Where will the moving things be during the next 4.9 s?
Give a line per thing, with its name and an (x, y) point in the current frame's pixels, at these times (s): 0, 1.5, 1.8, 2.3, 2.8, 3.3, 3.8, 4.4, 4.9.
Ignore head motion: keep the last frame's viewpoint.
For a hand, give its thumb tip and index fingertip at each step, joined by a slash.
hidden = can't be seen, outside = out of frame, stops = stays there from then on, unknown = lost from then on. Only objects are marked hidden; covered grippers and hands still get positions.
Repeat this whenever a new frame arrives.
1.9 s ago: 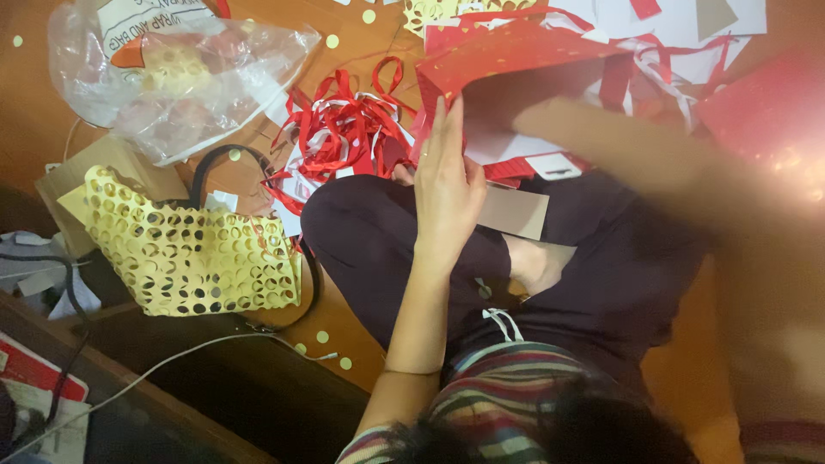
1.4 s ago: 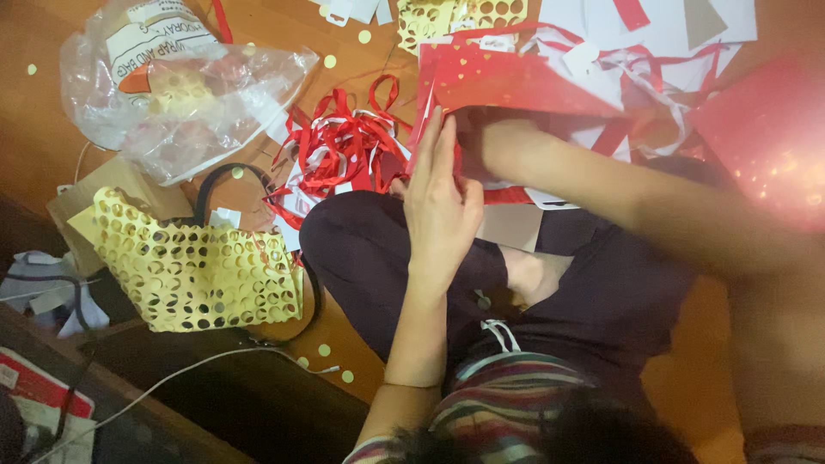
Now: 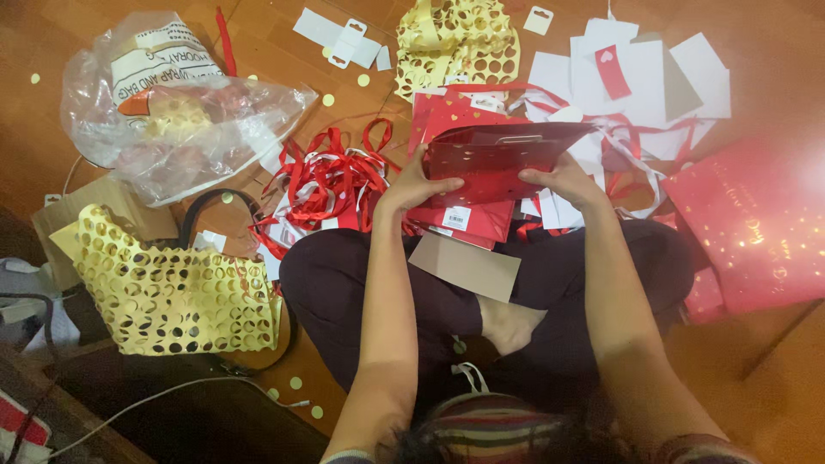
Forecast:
red Valentine's gift bag: (500, 157) (484, 144) (703, 95) (748, 227) stops
red Valentine's gift bag: (458, 213) (458, 213) (458, 213) (464, 160) (462, 164) (456, 164) (454, 171) (460, 167) (472, 155)
left hand: (459, 188)/(428, 147) (446, 182)/(443, 171) (462, 196)/(459, 176) (477, 240)/(469, 176) (472, 232)/(471, 180) (462, 212)/(467, 175) (446, 252)/(460, 177) (474, 242)/(505, 216) (459, 239)/(481, 214)
right hand: (523, 177)/(531, 145) (516, 171)/(525, 144) (671, 175)/(700, 163) (666, 164)/(691, 147) (485, 153)/(510, 105) (477, 146)/(516, 102) (500, 171)/(533, 153) (504, 167)/(525, 159) (510, 177)/(537, 172)

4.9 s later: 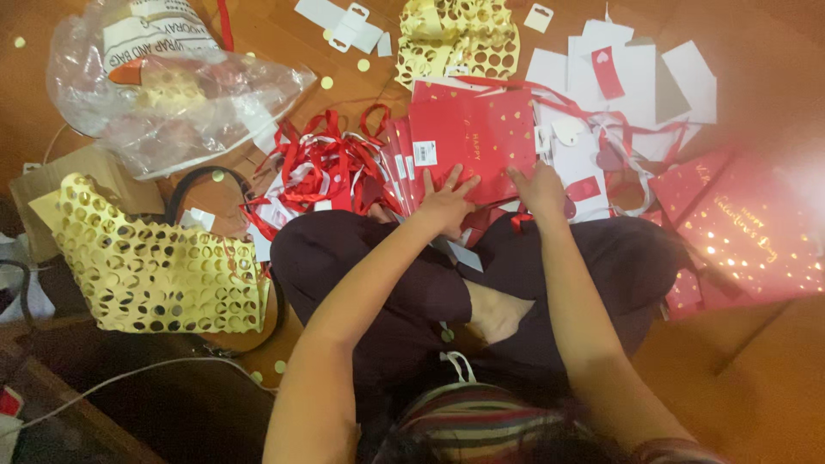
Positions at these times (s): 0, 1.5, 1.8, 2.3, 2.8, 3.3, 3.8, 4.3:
red Valentine's gift bag: (472, 146) (463, 153) (490, 173) (495, 181) (484, 167) (498, 159) (463, 141) (493, 172)
grey-brown cardboard insert: (458, 253) (458, 253) (458, 253) (458, 253) (458, 253) (458, 253) (458, 239) (591, 297)
left hand: (453, 230)/(476, 206) (502, 199)/(495, 189) (528, 241)/(520, 226) (508, 240)/(525, 198) (512, 210)/(521, 190) (459, 138)/(470, 121) (436, 137)/(449, 127) (450, 154)/(474, 131)
right hand: (508, 171)/(534, 168) (484, 216)/(481, 198) (479, 227)/(475, 213) (483, 208)/(484, 198) (477, 195)/(481, 192) (504, 182)/(494, 167) (461, 259)/(473, 233) (597, 245)/(597, 234)

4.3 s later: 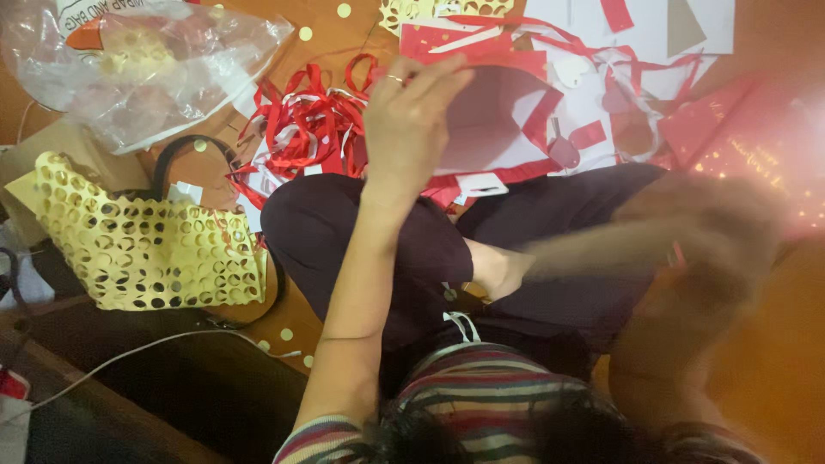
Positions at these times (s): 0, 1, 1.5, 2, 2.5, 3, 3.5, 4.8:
red Valentine's gift bag: (490, 119) (517, 116) (530, 129) (532, 142) (513, 122) (511, 71) (519, 74) (506, 82)
left hand: (440, 100)/(464, 71) (461, 174)/(498, 97) (451, 172)/(489, 100) (452, 169)/(483, 102) (474, 149)/(470, 85) (486, 143)/(420, 61) (457, 112)/(438, 98) (465, 135)/(416, 70)
right hand: (607, 193)/(607, 181) (560, 115)/(555, 108) (515, 144)/(510, 126) (474, 157)/(471, 129) (450, 141)/(443, 117) (585, 48)/(563, 8) (619, 97)/(623, 36) (536, 97)/(544, 69)

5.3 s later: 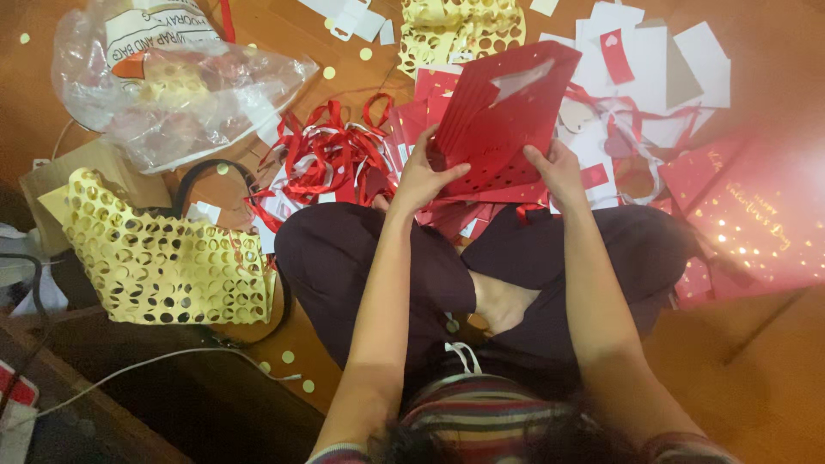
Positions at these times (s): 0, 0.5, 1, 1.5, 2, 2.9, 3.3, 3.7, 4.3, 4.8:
red Valentine's gift bag: (503, 119) (509, 128) (519, 139) (521, 143) (518, 109) (562, 166) (566, 182) (561, 185) (559, 188) (560, 194)
left hand: (467, 171)/(441, 126) (449, 159)/(443, 148) (455, 180)/(449, 157) (474, 164)/(456, 130) (462, 161)/(450, 130) (469, 177)/(474, 141) (478, 171)/(475, 137) (480, 175)/(470, 131) (483, 179)/(474, 132) (486, 183)/(474, 138)
right hand: (527, 150)/(529, 136) (534, 149)/(591, 117) (445, 114)/(465, 102) (612, 85)/(593, 88) (602, 117)/(580, 109) (553, 172)/(548, 133) (539, 181)/(539, 142) (531, 185)/(530, 149) (522, 192)/(521, 161) (512, 191)/(510, 163)

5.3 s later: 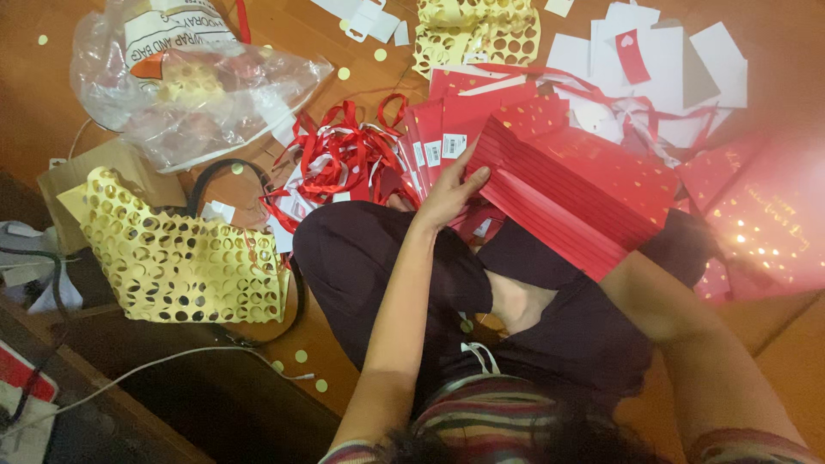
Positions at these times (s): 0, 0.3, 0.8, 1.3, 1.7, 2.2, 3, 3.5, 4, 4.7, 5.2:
red Valentine's gift bag: (574, 191) (567, 190) (549, 185) (533, 169) (541, 142) (520, 120) (528, 107) (530, 121) (522, 129) (515, 129) (525, 130)
left hand: (489, 168)/(485, 134) (481, 162)/(482, 140) (458, 147)/(462, 140) (466, 163)/(451, 136) (439, 166)/(437, 122) (450, 155)/(418, 114) (462, 167)/(447, 119) (466, 153)/(454, 122) (467, 168)/(453, 165) (457, 144)/(445, 146) (468, 158)/(469, 151)
right hand: (519, 182)/(515, 159) (521, 180)/(517, 158) (528, 170)/(523, 155) (577, 162)/(572, 142) (651, 154)/(657, 87) (558, 141)/(576, 89) (542, 144)/(561, 113) (559, 139)/(562, 122) (554, 142)/(556, 129) (557, 139)/(560, 142) (568, 140)/(568, 124)

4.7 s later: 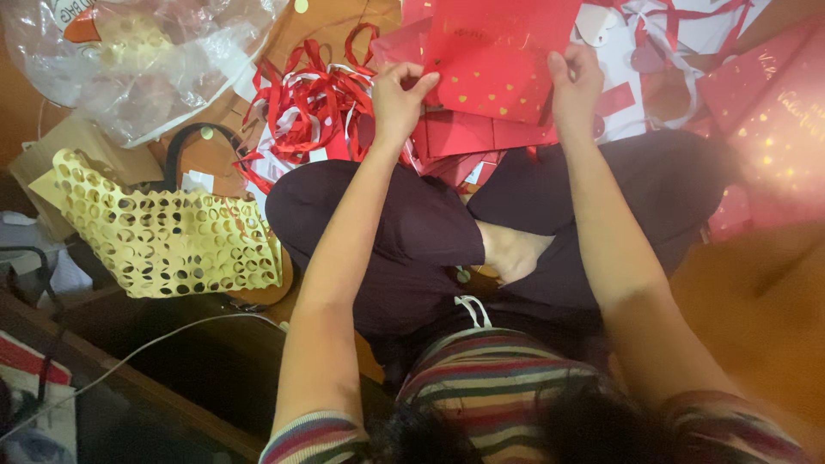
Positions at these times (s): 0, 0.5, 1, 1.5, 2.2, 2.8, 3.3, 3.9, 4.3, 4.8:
red Valentine's gift bag: (496, 54) (504, 57) (588, 66) (595, 68) (484, 72) (749, 69) (763, 100) stops
red Valentine's gift bag: (487, 131) (487, 131) (487, 131) (487, 131) (487, 131) (487, 131) (504, 80) (473, 82) (461, 82) (505, 104)
left hand: (437, 78)/(424, 82) (448, 96)/(450, 86) (473, 130)/(462, 106) (471, 136)/(460, 114) (429, 93)/(436, 91) (488, 130)/(486, 85) (496, 153)/(517, 104) (524, 138)/(493, 76) (487, 114)/(482, 83) (537, 196)/(596, 158)
right hand: (557, 56)/(561, 59) (567, 58)/(567, 36) (585, 59)/(553, 45) (596, 56)/(564, 40) (536, 73)/(554, 42) (672, 108)/(701, 75) (599, 64)/(625, 37) (538, 93)/(548, 64) (537, 98)/(541, 77) (485, 148)/(480, 131)

